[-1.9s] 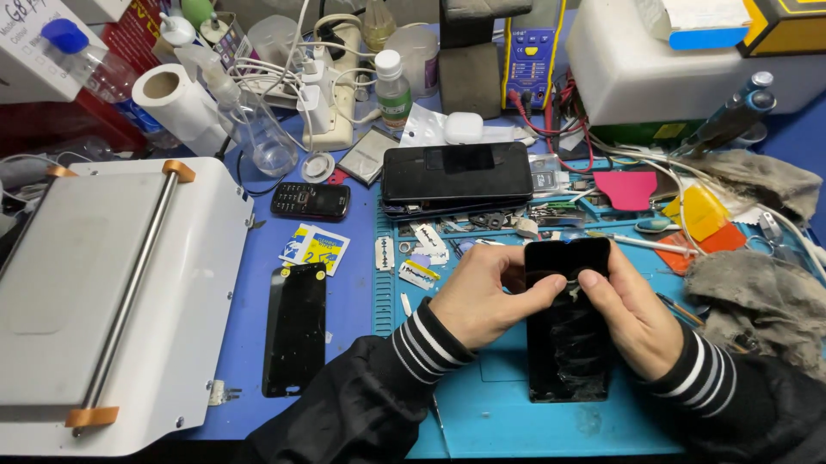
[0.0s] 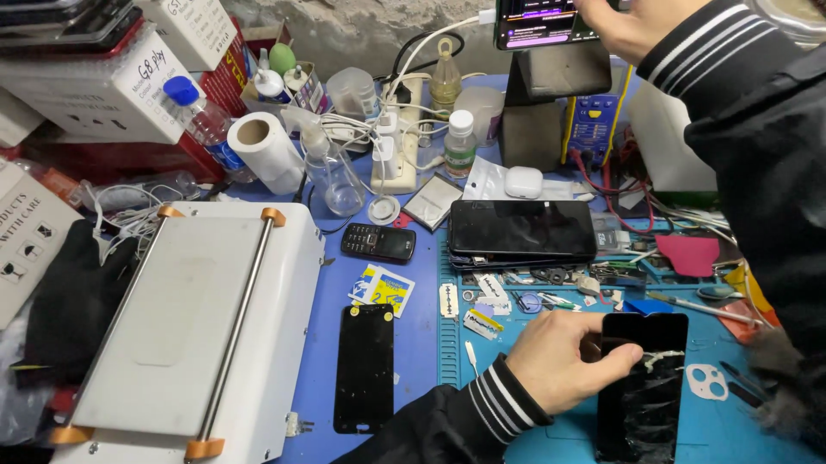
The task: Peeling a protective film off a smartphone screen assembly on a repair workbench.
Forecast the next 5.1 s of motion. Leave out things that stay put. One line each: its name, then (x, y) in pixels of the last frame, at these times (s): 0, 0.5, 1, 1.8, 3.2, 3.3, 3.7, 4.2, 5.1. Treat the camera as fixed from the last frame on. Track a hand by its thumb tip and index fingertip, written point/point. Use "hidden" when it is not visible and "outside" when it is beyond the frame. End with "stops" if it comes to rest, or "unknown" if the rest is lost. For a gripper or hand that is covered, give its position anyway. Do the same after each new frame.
black smartphone screen assembly with peeling film: (641, 389) (646, 392) (644, 394) (686, 411) (665, 419) stops
white plastic camera cutout piece: (706, 382) (706, 382) (706, 382) (748, 410) (785, 401) stops
left hand: (636, 350)/(626, 360) (639, 354)/(634, 360) (637, 351)/(622, 358) (662, 361)/(624, 384) (671, 395)/(657, 399) (670, 394)/(657, 398) (670, 393)/(656, 401) stops

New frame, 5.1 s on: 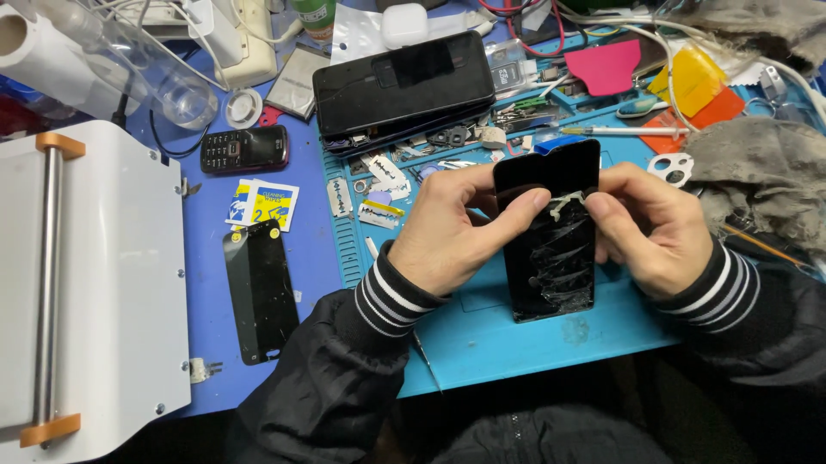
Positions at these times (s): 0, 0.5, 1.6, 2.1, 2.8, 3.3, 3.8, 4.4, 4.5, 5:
right hand: (595, 199)/(584, 204) (587, 189)/(578, 197) (578, 192)/(558, 196) (583, 186)/(589, 215) (573, 200)/(576, 203) (576, 198)/(572, 198) (581, 198)/(588, 217) (582, 197)/(596, 235) (587, 205)/(583, 220) (589, 208)/(585, 218)

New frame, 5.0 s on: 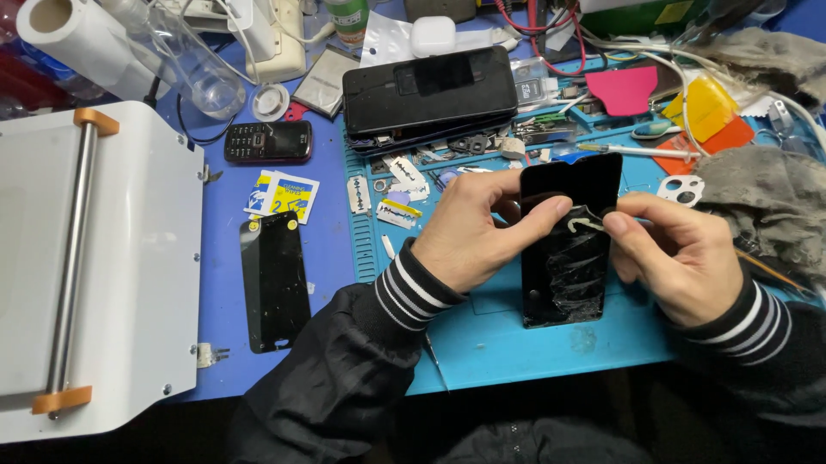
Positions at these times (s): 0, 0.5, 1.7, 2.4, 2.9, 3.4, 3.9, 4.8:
left hand: (565, 202)/(555, 221) (565, 202)/(552, 221) (549, 189)/(511, 227) (557, 201)/(535, 219) (557, 198)/(532, 219) (556, 195)/(529, 221) (555, 191)/(520, 223) (555, 191)/(523, 224)
right hand: (611, 221)/(607, 232) (605, 218)/(611, 223) (584, 213)/(584, 188) (580, 226)/(570, 189) (582, 215)/(570, 187) (575, 214)/(567, 189) (564, 217)/(563, 194) (563, 221)/(562, 187)

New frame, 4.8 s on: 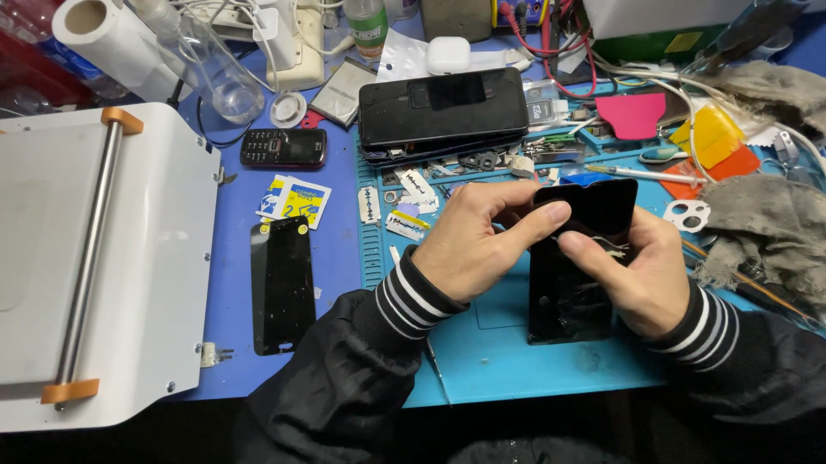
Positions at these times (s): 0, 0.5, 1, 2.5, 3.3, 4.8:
right hand: (570, 239)/(569, 206) (569, 239)/(568, 210) (572, 245)/(572, 214) (571, 252)/(574, 219) (578, 234)/(564, 208) (606, 242)/(574, 221)

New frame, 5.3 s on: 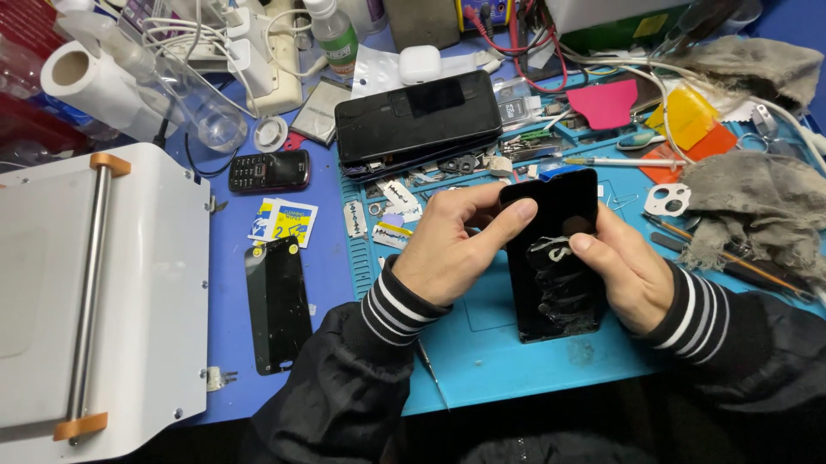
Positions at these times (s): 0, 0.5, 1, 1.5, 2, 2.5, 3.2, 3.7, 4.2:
right hand: (575, 232)/(543, 196) (575, 235)/(544, 197) (581, 223)/(549, 221) (588, 225)/(591, 245) (598, 227)/(589, 248) (592, 234)/(589, 252) (603, 247)/(587, 238) (596, 255)/(587, 238) (596, 249)/(583, 238)

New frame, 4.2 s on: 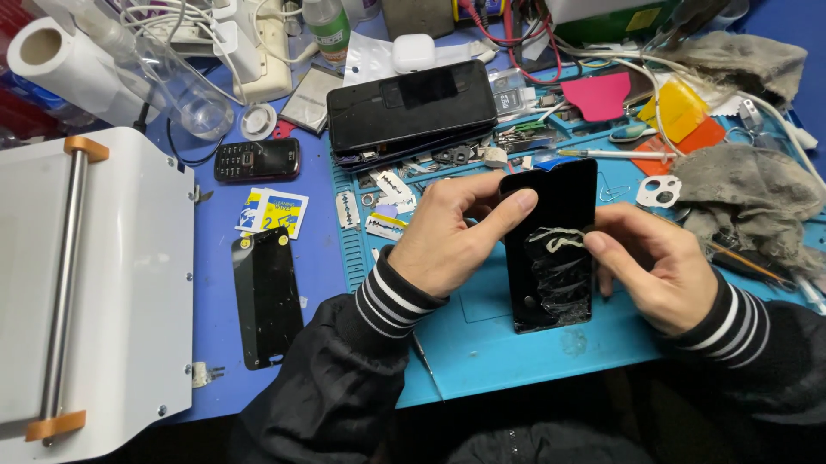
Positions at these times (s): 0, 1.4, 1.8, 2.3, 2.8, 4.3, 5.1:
right hand: (591, 240)/(578, 230) (575, 221)/(559, 219) (588, 222)/(556, 202) (584, 238)/(553, 203) (590, 242)/(556, 210) (564, 241)/(552, 203) (538, 228)/(541, 200)

